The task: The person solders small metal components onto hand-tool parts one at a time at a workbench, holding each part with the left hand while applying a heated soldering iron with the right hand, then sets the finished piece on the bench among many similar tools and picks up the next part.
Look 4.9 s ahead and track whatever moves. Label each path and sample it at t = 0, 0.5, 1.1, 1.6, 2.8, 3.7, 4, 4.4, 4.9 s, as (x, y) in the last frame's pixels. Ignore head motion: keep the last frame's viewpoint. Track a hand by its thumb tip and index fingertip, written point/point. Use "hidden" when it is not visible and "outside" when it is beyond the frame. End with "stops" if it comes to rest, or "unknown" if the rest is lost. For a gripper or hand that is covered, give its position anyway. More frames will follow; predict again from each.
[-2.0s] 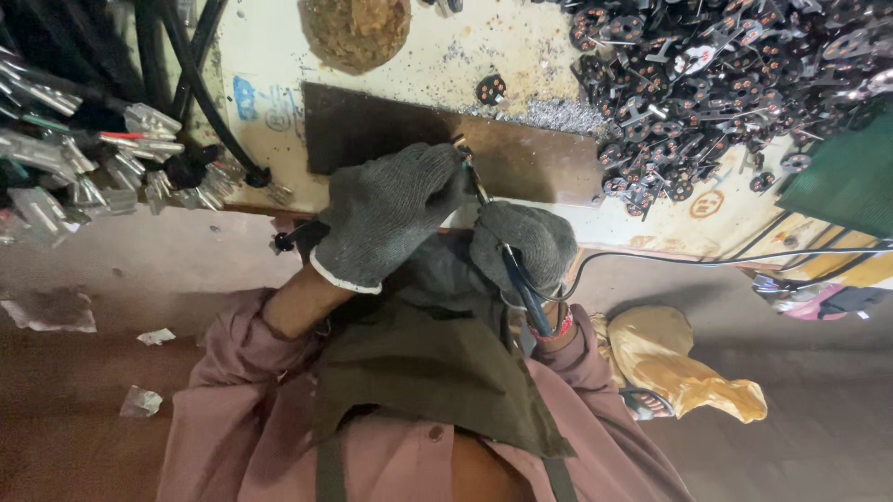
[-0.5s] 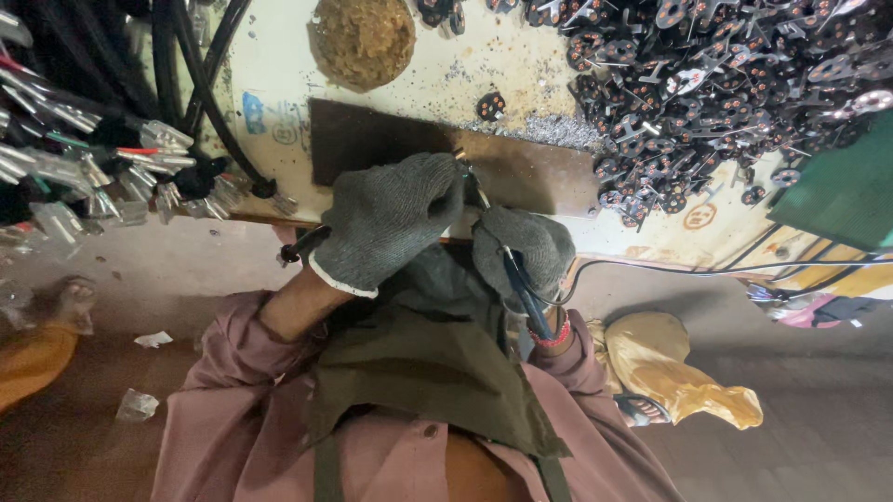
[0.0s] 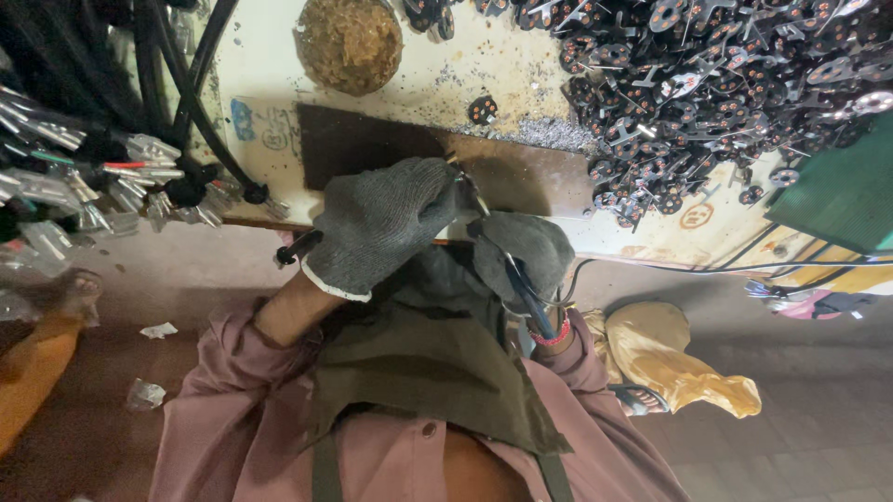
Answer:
soldering iron with blue handle: (513, 271) (550, 256) (546, 210) (576, 311) (497, 268) (527, 248) (527, 244) (534, 245) (503, 248)
black cable with red and green wires: (366, 220) (326, 214) (325, 218) (366, 232) (387, 235) (386, 222) (333, 219) (258, 138) (400, 238)
small round black component with metal tab: (453, 167) (410, 163) (415, 168) (462, 193) (450, 181) (435, 158) (360, 131) (410, 161) (456, 187)
left hand: (447, 193)/(444, 182) (400, 171)/(389, 169) (408, 177)/(390, 185) (457, 204)/(439, 210) (428, 225)/(421, 186) (435, 216)/(434, 210) (386, 185)/(377, 183) (311, 48)/(303, 59) (448, 236)/(444, 221)
right hand: (480, 241)/(497, 227) (507, 207)/(505, 201) (510, 137)/(524, 136) (537, 255)/(571, 224) (453, 233)/(477, 223) (478, 204)/(517, 191) (493, 204)/(519, 198) (505, 201)/(533, 195) (468, 214)/(484, 192)

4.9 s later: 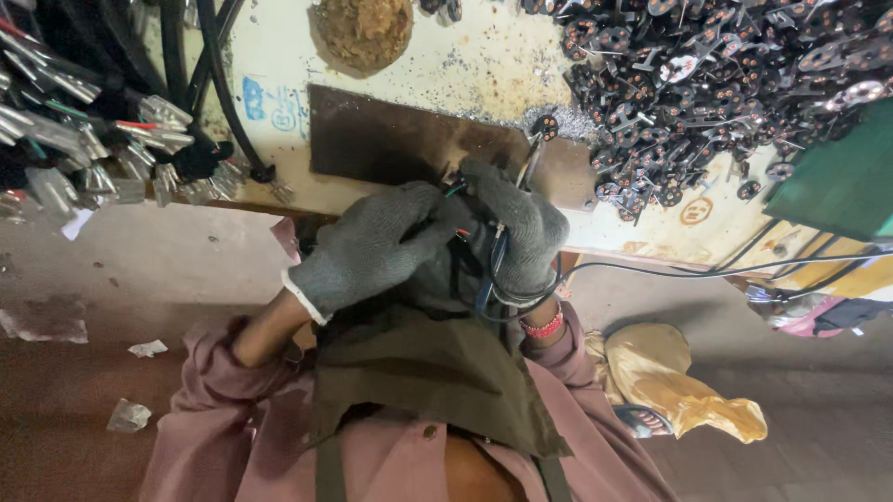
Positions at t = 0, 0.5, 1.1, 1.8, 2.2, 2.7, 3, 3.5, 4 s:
soldering iron with blue handle: (501, 240) (495, 240) (501, 236) (498, 270) (502, 269) (501, 270) (497, 266) (499, 271) (614, 314)
black cable with red and green wires: (398, 230) (385, 218) (377, 211) (378, 212) (379, 210) (377, 211) (376, 211) (376, 213) (348, 204)
small round black component with metal tab: (453, 179) (452, 168) (456, 170) (455, 174) (455, 174) (454, 178) (454, 176) (453, 180) (423, 168)
left hand: (446, 226)/(441, 213) (443, 205)/(441, 186) (446, 183)/(436, 174) (448, 196)/(443, 181) (445, 187)/(446, 170) (442, 194)/(441, 180) (443, 200)/(442, 182) (444, 194)/(441, 186) (416, 181)/(412, 175)
right hand: (465, 207)/(482, 182) (463, 200)/(478, 173) (457, 203)/(489, 178) (469, 234)/(483, 230) (468, 236)/(486, 225) (470, 240)/(480, 225) (462, 237)/(480, 228) (471, 251)/(476, 235) (600, 267)/(584, 242)

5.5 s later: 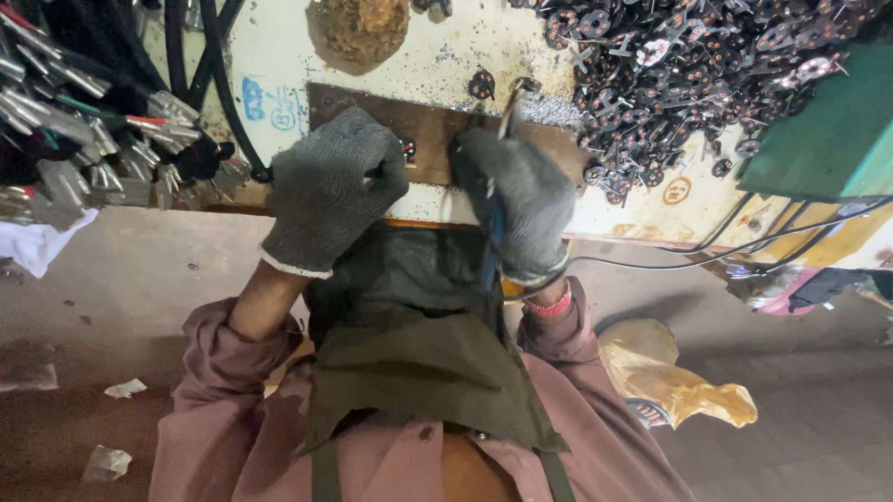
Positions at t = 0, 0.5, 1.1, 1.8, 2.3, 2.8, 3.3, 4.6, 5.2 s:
soldering iron with blue handle: (494, 202) (587, 263) (491, 228) (521, 223) (544, 219) (603, 248) (589, 232) (529, 244) (528, 239)
black cable with red and green wires: (338, 181) (340, 185) (388, 200) hidden hidden hidden hidden hidden hidden
black cable with red and green wires: (223, 86) (223, 86) (223, 86) (223, 86) outside (478, 212) (455, 233) (396, 223) (396, 233)
small round black component with metal tab: (406, 148) (407, 150) (456, 179) hidden hidden hidden hidden hidden hidden
left hand: (392, 152)/(384, 162) (399, 162)/(390, 164) (455, 188)/(453, 168) (666, 270)/(791, 200) (225, 46)/outside (460, 216)/(467, 198) (425, 261)/(439, 229) (431, 214)/(429, 203) (433, 223)/(431, 208)
right hand: (478, 150)/(484, 135) (549, 230)/(559, 195) (475, 204)/(469, 179) (531, 194)/(537, 184) (529, 178)/(531, 166) (583, 182)/(568, 182) (545, 187)/(529, 188) (462, 219)/(486, 193) (459, 216)/(476, 200)

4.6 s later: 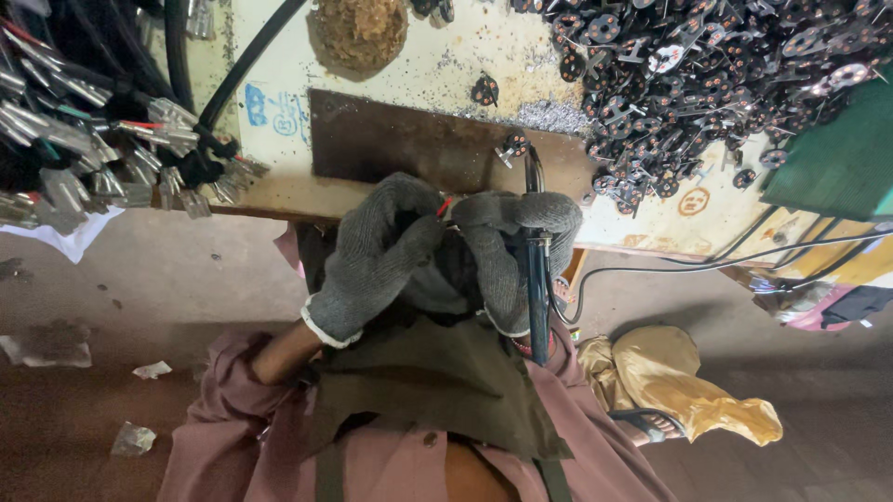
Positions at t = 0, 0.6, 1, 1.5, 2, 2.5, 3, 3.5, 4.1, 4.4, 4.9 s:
soldering iron with blue handle: (537, 254) (537, 249) (534, 250) (532, 258) (527, 255) (534, 246) (533, 245) (529, 244) (567, 238) (530, 233) (515, 234)
black cable with red and green wires: (398, 230) (398, 241) (396, 240) (390, 234) (385, 244) (386, 232) (399, 241) (398, 240) (295, 146) (286, 91) (369, 193)
small round black component with metal tab: (515, 146) (515, 146) (515, 146) (515, 146) (515, 146) (515, 146) (515, 146) (515, 146) (515, 146) (501, 164) (451, 159)
left hand: (436, 221)/(434, 210) (437, 230)/(436, 215) (429, 221)/(428, 209) (426, 250)/(434, 210) (430, 235)/(423, 218) (435, 230)/(429, 212) (446, 236)/(446, 223) (446, 226)/(443, 219) (350, 128)/(340, 123) (334, 60)/(318, 70) (436, 174)/(428, 164)
right hand: (470, 226)/(494, 201) (467, 223)/(485, 207) (464, 233)/(501, 211) (487, 238)/(519, 202) (453, 250)/(511, 200) (474, 226)/(517, 181) (468, 224)/(502, 194) (464, 229)/(514, 186) (529, 175)/(573, 165) (483, 182)/(540, 160) (472, 215)/(491, 178)

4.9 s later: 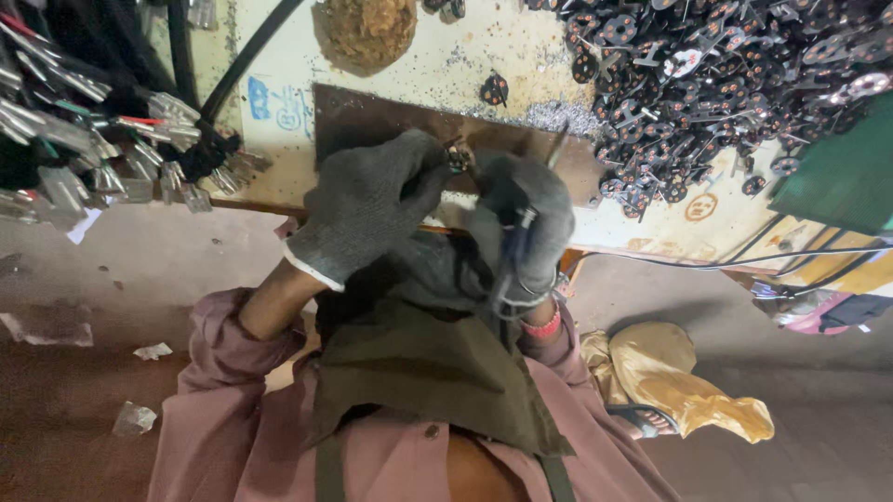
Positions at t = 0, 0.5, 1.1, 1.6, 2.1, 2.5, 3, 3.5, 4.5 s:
soldering iron with blue handle: (519, 234) (515, 256) (486, 213) (644, 276) (530, 157) (539, 223) (566, 243) (552, 233) (511, 258)
black cable with red and green wires: (374, 195) (376, 202) (328, 180) (328, 166) (328, 165) (328, 166) (322, 169) (375, 189) (383, 205)
small round black component with metal tab: (494, 91) (494, 91) (494, 91) (494, 91) (494, 91) (494, 91) (494, 91) (494, 91) (471, 150)
left hand: (442, 173)/(434, 162) (446, 179)/(443, 164) (372, 156)/(366, 145) (375, 144)/(370, 140) (377, 144)/(371, 138) (376, 149)/(365, 144) (374, 149)/(366, 143) (445, 161)/(434, 156) (462, 178)/(467, 158)
right hand: (477, 214)/(497, 177) (493, 242)/(496, 220) (452, 187)/(483, 172) (525, 197)/(542, 176) (503, 94)/(536, 79) (514, 172)/(528, 157) (526, 188)/(560, 182) (487, 227)/(522, 179) (479, 225)/(497, 210)

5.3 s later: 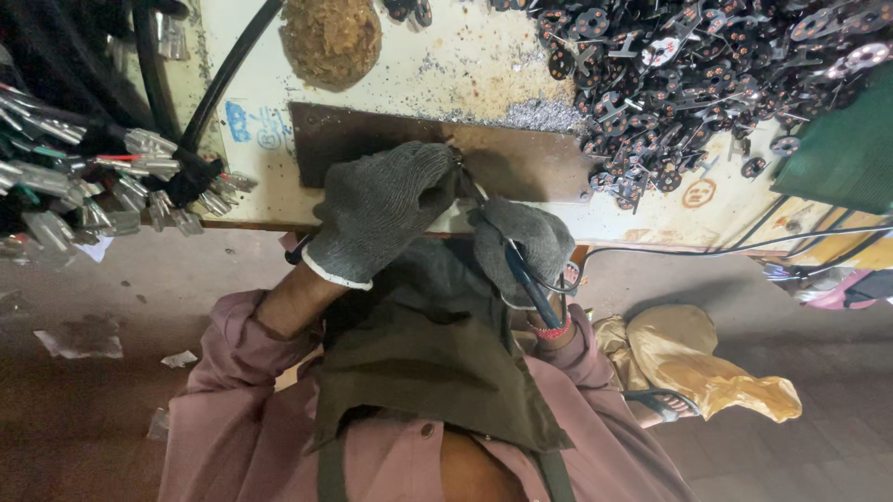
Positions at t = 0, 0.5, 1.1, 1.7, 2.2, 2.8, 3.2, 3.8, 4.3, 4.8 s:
soldering iron with blue handle: (512, 254) (511, 259) (513, 251) (513, 256) (596, 268) (575, 253) (479, 216) (486, 238) (515, 236) (523, 229)
small round black component with metal tab: (453, 153) (452, 141) (447, 137) (449, 129) (432, 157) (442, 172) (448, 147) (431, 175) (422, 162) (421, 166)
left hand: (446, 183)/(447, 160) (446, 190)/(450, 171) (450, 185)/(447, 172) (445, 190)/(440, 181) (436, 185)/(434, 172) (441, 182)/(435, 180) (454, 197)/(431, 184) (419, 185)/(414, 180) (417, 205)/(430, 178) (429, 196)/(427, 185)
right hand: (477, 231)/(493, 215) (479, 233)/(494, 215) (494, 224)/(496, 219) (480, 243)/(495, 218) (557, 234)/(573, 221) (541, 210)/(533, 216) (470, 168)/(477, 154) (448, 210)/(459, 175) (464, 221)/(502, 180) (480, 208)/(505, 183)

